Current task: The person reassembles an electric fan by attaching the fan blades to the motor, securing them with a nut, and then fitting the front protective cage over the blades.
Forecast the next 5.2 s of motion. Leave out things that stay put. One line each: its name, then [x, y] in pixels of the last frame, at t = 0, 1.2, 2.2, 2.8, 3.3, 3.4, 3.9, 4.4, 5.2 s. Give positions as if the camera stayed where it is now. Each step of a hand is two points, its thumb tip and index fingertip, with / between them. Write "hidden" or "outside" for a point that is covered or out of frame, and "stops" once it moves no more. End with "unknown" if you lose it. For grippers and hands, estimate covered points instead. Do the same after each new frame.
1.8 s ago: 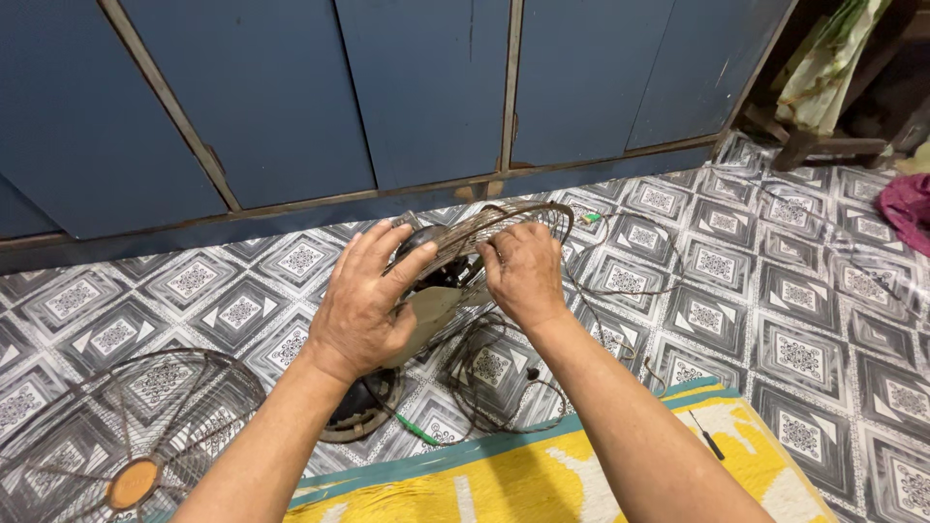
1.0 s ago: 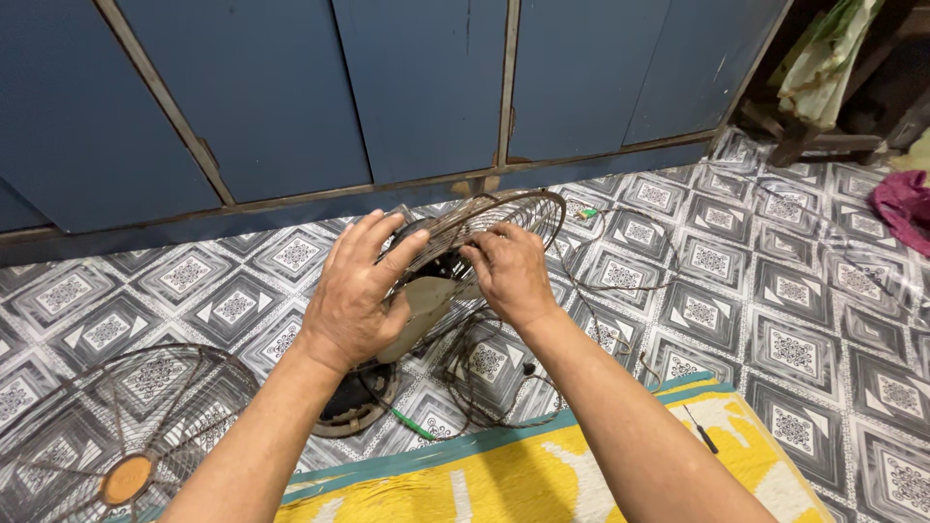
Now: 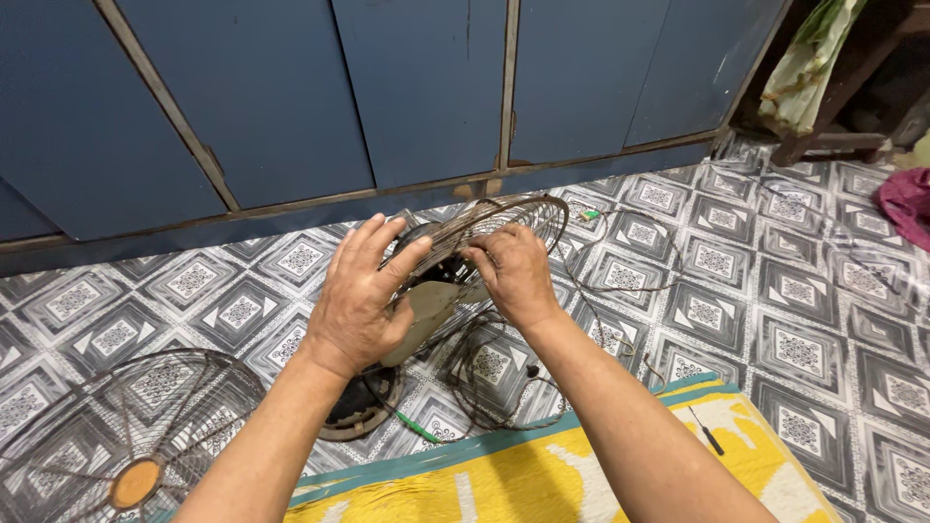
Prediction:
electric fan with blades and rear cage: [440, 280] [443, 279] [447, 280] [447, 280] [430, 283] [428, 284] [428, 281] [403, 276] [433, 284]
small green-handled screwdriver: hidden hidden hidden hidden hidden hidden hidden [461, 277] [560, 320]
left hand: [402, 299]/[427, 237] [405, 296]/[427, 236] [403, 301]/[429, 242] [403, 298]/[424, 236] [397, 297]/[421, 237] [396, 295]/[420, 235] [380, 295]/[401, 232] [349, 271]/[331, 215] [384, 254]/[390, 220]
right hand: [464, 253]/[472, 243] [461, 250]/[468, 243] [467, 251]/[470, 236] [467, 248]/[472, 238] [458, 260]/[456, 240] [459, 256]/[459, 239] [458, 250]/[463, 241] [473, 278]/[474, 270] [580, 323]/[577, 313]

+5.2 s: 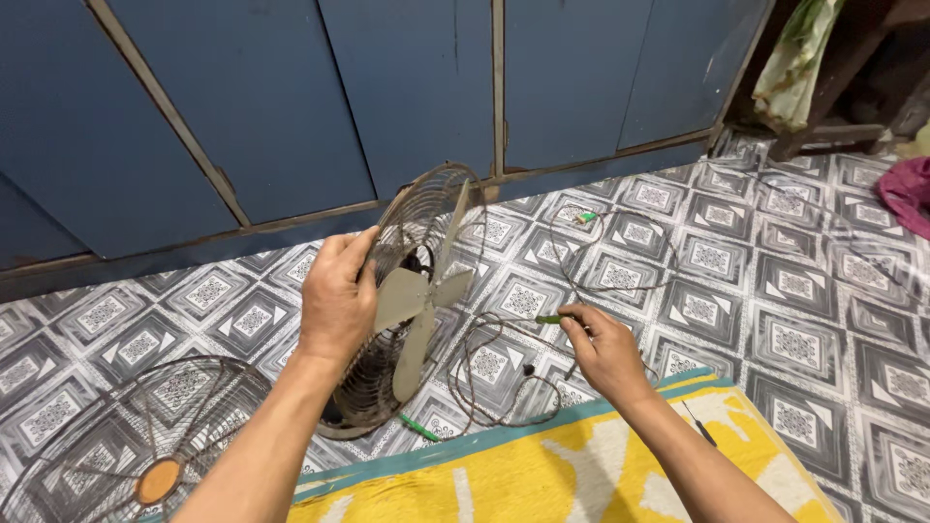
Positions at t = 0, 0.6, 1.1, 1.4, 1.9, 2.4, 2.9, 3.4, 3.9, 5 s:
electric fan with blades and rear cage: [420, 288] [450, 328] [457, 342] [460, 346] [457, 347] [448, 345] [448, 344] [453, 344] [456, 345] [463, 344]
small green-handled screwdriver: [548, 320] [503, 327] [490, 264] [490, 294] [497, 321] [484, 343] [486, 338] [493, 338] [501, 335] [506, 331]
left hand: [372, 261]/[377, 229] [381, 298]/[392, 265] [379, 324]/[394, 291] [410, 325]/[404, 270] [437, 298]/[435, 261] [442, 305]/[437, 262] [447, 311]/[438, 262] [411, 319]/[436, 265] stops
right hand: [567, 322]/[564, 313] [510, 340]/[508, 322] [506, 251]/[502, 245] [503, 284]/[501, 277] [509, 326]/[512, 313] [493, 359]/[495, 342] [494, 348]/[495, 331] [502, 344]/[501, 330] [508, 338]/[513, 328] [512, 336]/[517, 323]

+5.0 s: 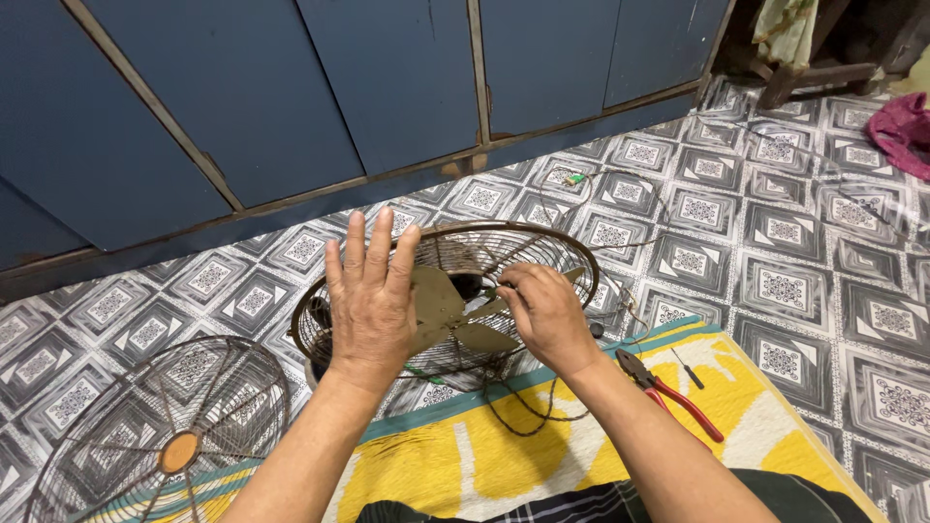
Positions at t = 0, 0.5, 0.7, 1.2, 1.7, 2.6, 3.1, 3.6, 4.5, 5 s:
small green-handled screwdriver: [494, 288] [495, 283] [494, 283] [489, 283] [484, 284] [491, 268] hidden hidden [477, 278] [477, 277]
left hand: [401, 282]/[414, 227] [408, 286]/[410, 225] [409, 288]/[408, 227] [405, 287]/[406, 226] [404, 287]/[399, 228] [409, 287]/[401, 228] [408, 288]/[397, 229] stops
right hand: [500, 292]/[504, 280] [500, 287]/[501, 276] [497, 289]/[498, 276] [492, 298]/[487, 272] [498, 288]/[488, 262] [496, 270]/[500, 264] [485, 267]/[484, 253] [480, 275]/[476, 252] [487, 267]/[488, 261] [482, 268]/[487, 262]

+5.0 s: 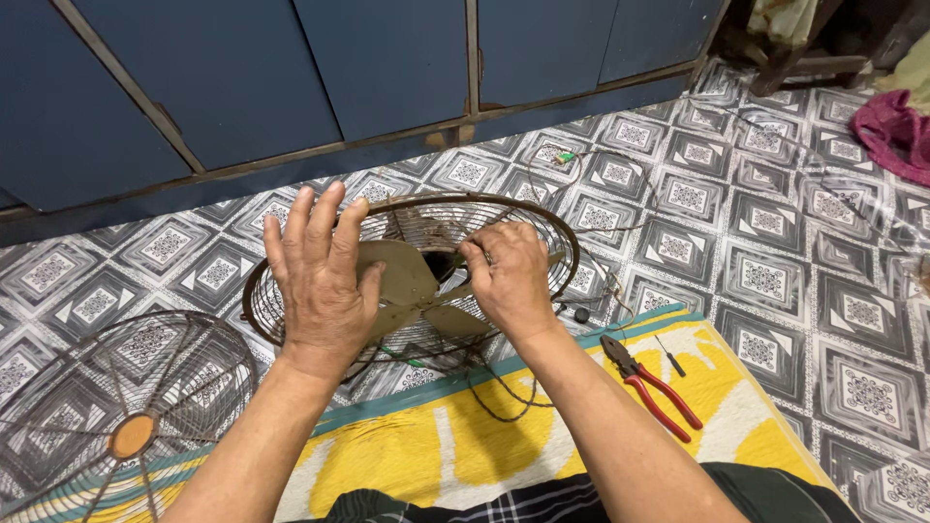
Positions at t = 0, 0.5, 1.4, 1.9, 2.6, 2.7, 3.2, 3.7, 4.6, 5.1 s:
electric fan with blades and rear cage: [420, 279] [420, 279] [422, 279] [410, 283] [405, 282] [402, 284] [407, 284] [406, 285] [418, 296] [437, 297]
small green-handled screwdriver: [459, 259] [460, 257] [461, 253] hidden hidden hidden [596, 376] stops
left hand: [382, 268]/[364, 203] [380, 268]/[363, 202] [375, 265]/[363, 198] [373, 261]/[354, 195] [380, 259]/[348, 187] [379, 260]/[349, 187] [385, 263]/[359, 192] [286, 282]/[255, 250] [248, 274]/[287, 308] [271, 314]/[297, 319]
right hand: [465, 248]/[470, 242] [467, 238]/[477, 237] [467, 237]/[468, 230] [444, 270]/[441, 251] [580, 369]/[560, 357] [576, 366]/[560, 356] [488, 223]/[507, 180] [497, 218]/[506, 191] [553, 209]/[532, 211] [567, 205]/[558, 218]

